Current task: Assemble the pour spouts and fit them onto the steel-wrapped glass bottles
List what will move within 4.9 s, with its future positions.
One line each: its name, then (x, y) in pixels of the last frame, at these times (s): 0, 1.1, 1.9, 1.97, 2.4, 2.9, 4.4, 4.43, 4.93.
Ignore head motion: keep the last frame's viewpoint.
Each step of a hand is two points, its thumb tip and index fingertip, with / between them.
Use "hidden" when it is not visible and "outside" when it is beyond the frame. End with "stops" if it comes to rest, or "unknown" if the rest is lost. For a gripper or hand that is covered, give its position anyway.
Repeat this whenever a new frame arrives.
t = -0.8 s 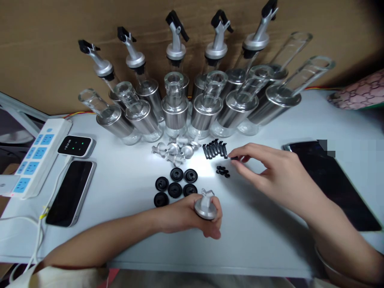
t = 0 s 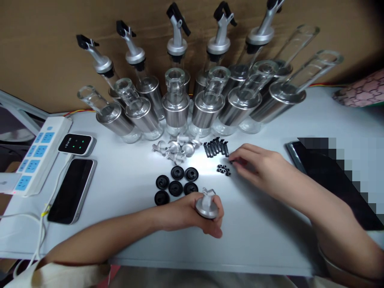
right hand: (235, 162)/(228, 163) (227, 171)/(220, 167) (225, 173)/(214, 163) (225, 173)/(215, 162) (216, 174)/(212, 165) (219, 172)/(214, 172) (226, 170)/(220, 168) (226, 170)/(220, 168) (223, 177)/(215, 173)

